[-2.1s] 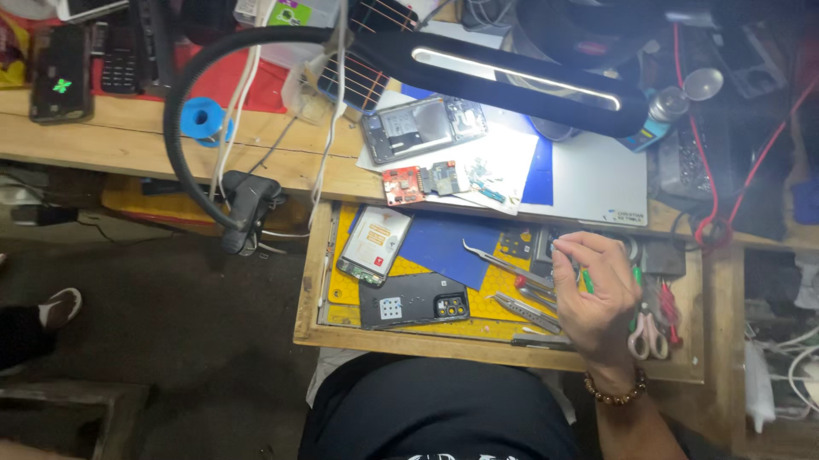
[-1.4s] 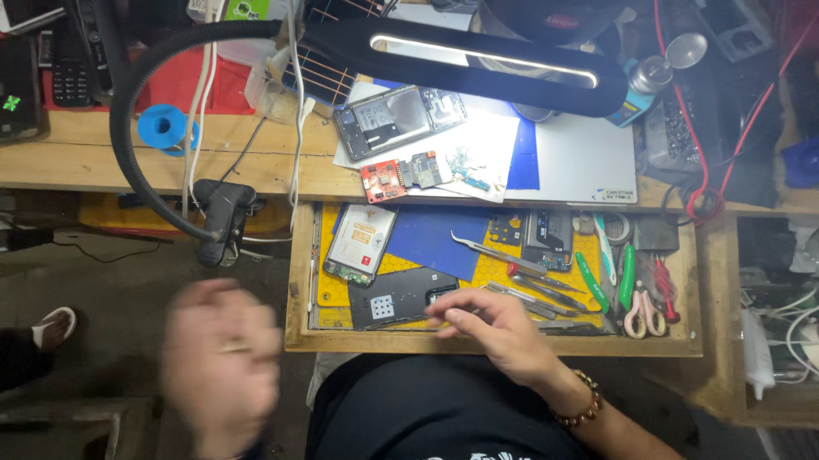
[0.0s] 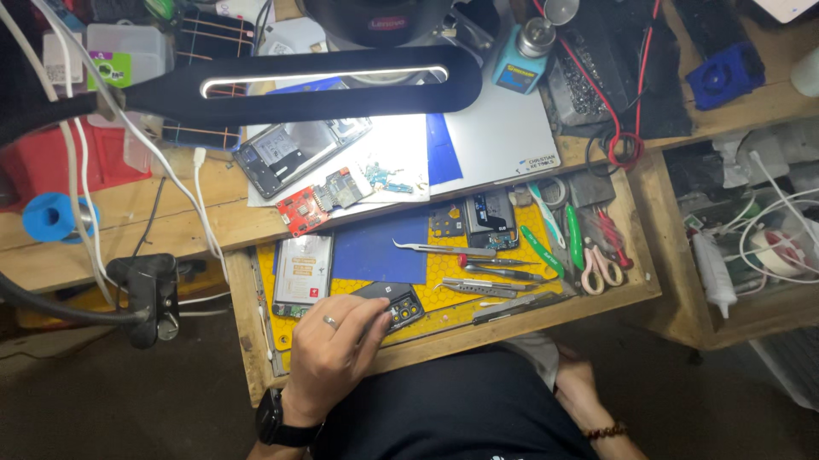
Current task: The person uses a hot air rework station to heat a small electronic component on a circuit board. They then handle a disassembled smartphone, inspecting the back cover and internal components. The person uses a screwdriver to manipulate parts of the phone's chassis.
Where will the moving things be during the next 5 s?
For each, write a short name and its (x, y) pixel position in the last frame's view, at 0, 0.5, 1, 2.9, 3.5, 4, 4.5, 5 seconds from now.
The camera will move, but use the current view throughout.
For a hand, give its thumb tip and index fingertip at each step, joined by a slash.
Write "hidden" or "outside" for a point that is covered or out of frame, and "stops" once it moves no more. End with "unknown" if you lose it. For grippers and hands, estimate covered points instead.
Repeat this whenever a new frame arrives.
green-handled soldering iron: hidden hidden hidden hidden (458, 171) (400, 185) (405, 172) (412, 171)
red phone motherboard with metal shields: (320, 201) (320, 201) (320, 201) (313, 198) (314, 195) (312, 195) (309, 194) (303, 184)
left hand: (385, 314)/(380, 303) (386, 305)/(382, 292) (333, 266)/(329, 253) (325, 203)/(311, 184) (326, 205)/(310, 185) (325, 201)/(305, 186) (323, 202)/(306, 190) (326, 203)/(316, 186)
right hand: (545, 354)/(542, 345) (542, 359)/(543, 340) (563, 395)/(552, 383) (700, 88)/(700, 57) (442, 174)/(437, 156) (379, 203)/(374, 182) (387, 189)/(381, 172) (388, 191)/(385, 165)

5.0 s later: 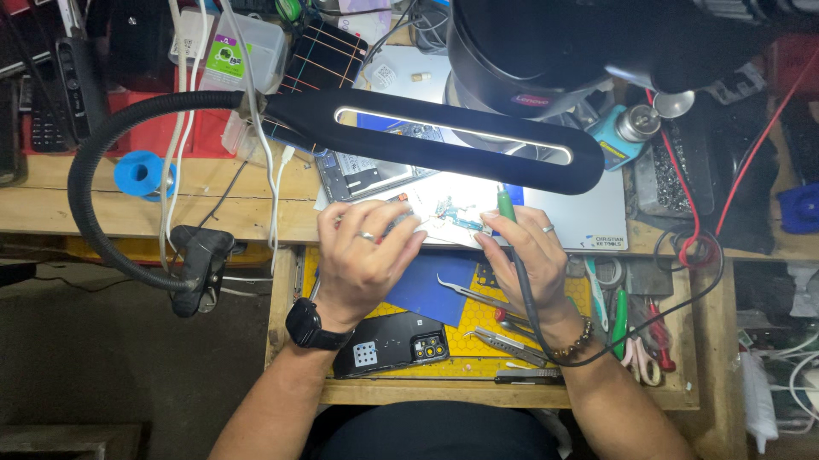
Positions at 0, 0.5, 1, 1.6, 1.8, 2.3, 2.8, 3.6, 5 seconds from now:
green-handled soldering iron: (511, 225) (500, 222) (498, 219) (497, 218) (496, 218) (473, 231) (471, 234) (520, 254) (504, 259)
red phone motherboard with metal shields: (397, 207) (343, 228) stops
left hand: (418, 233)/(415, 217) (438, 223)/(431, 223) (437, 220)/(428, 222) (436, 221)/(429, 220) (433, 222)/(428, 220) (436, 223)/(432, 221) stops
right hand: (477, 236)/(487, 214) (476, 233)/(480, 217) (471, 230)/(476, 215) (470, 228)/(475, 212) (469, 229)/(475, 210) (451, 245)/(453, 228) (448, 246)/(450, 230) (498, 246)/(502, 226) (487, 256)/(501, 242)

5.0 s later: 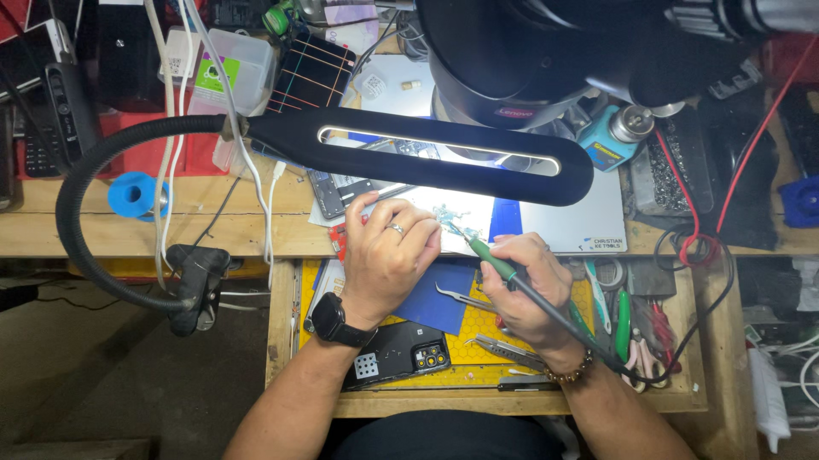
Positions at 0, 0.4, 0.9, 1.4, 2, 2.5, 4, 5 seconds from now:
right hand: (484, 264)/(497, 250) (480, 265)/(489, 253) (477, 266)/(486, 253) (473, 266)/(484, 256) stops

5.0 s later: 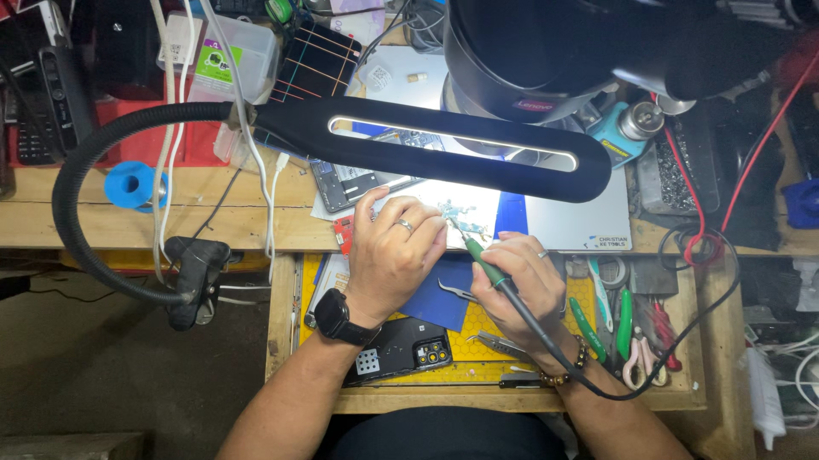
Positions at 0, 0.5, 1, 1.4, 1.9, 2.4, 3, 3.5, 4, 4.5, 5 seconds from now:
green-handled soldering iron: (493, 271) (493, 271) (492, 270) (514, 263) (512, 262) (510, 263) (500, 270) (497, 270) (496, 269) (502, 267) (503, 260)
left hand: (442, 229)/(442, 225) (442, 230)/(442, 224) (443, 229)/(442, 225) (443, 230)/(441, 226) (443, 229)/(441, 227) (443, 228)/(441, 226) (442, 230)/(442, 226) (441, 229)/(441, 227) (442, 231)/(442, 227) (441, 230)/(441, 228) (431, 222)/(429, 216)
right hand: (473, 268)/(485, 256) (475, 265)/(486, 255) (474, 266)/(486, 254) (497, 254)/(512, 242) (494, 254)/(511, 243) (492, 256)/(509, 245) (487, 264)/(498, 255) (481, 263)/(493, 253) (478, 265)/(490, 255) (486, 262)/(499, 252) (484, 258)/(496, 244)

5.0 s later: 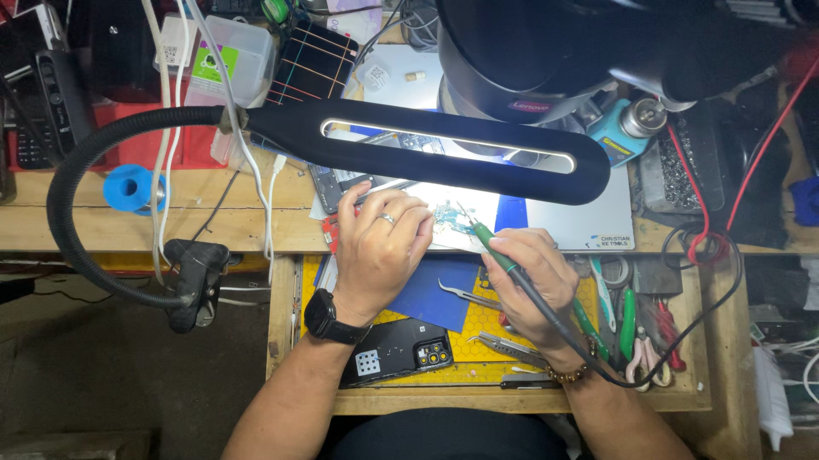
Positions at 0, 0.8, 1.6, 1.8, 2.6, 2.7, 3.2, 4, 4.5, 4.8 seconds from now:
green-handled soldering iron: (503, 258) (492, 213) (499, 234) (512, 242) (536, 229) (531, 229) (531, 236) (512, 242) (517, 238) (520, 241)
small blue circuit board: (452, 220) (455, 211) (461, 213) (464, 214) (450, 198) hidden hidden hidden hidden hidden
left hand: (430, 220)/(427, 214) (439, 226)/(437, 220) (438, 232)/(435, 221) (440, 222)/(440, 202) (441, 204)/(452, 178) (438, 205)/(448, 182) (438, 190)/(442, 177) (433, 197)/(446, 177) (445, 203)/(452, 183) (443, 195)/(444, 184)
right hand: (483, 256)/(496, 242) (491, 230)/(474, 207) (482, 248)/(482, 234) (496, 252)/(494, 238) (515, 233)/(520, 209) (512, 236)/(519, 213) (511, 235)/(526, 215) (498, 240)/(513, 225) (507, 237)/(520, 225) (505, 241)/(521, 228)

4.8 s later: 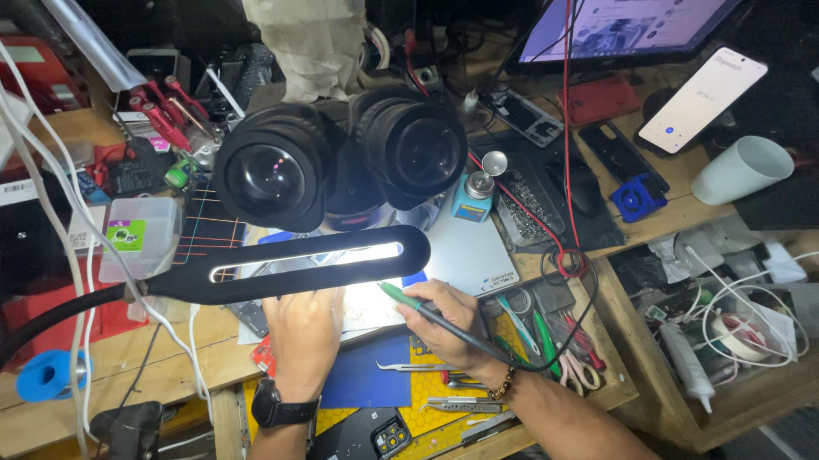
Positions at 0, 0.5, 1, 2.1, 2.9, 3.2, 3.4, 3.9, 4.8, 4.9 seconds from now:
right hand: (401, 307)/(408, 293) (404, 306)/(409, 288) (405, 304)/(409, 286) (401, 302)/(405, 283) (393, 301)/(396, 283) (393, 302)/(396, 283) (396, 298)/(397, 280) stops

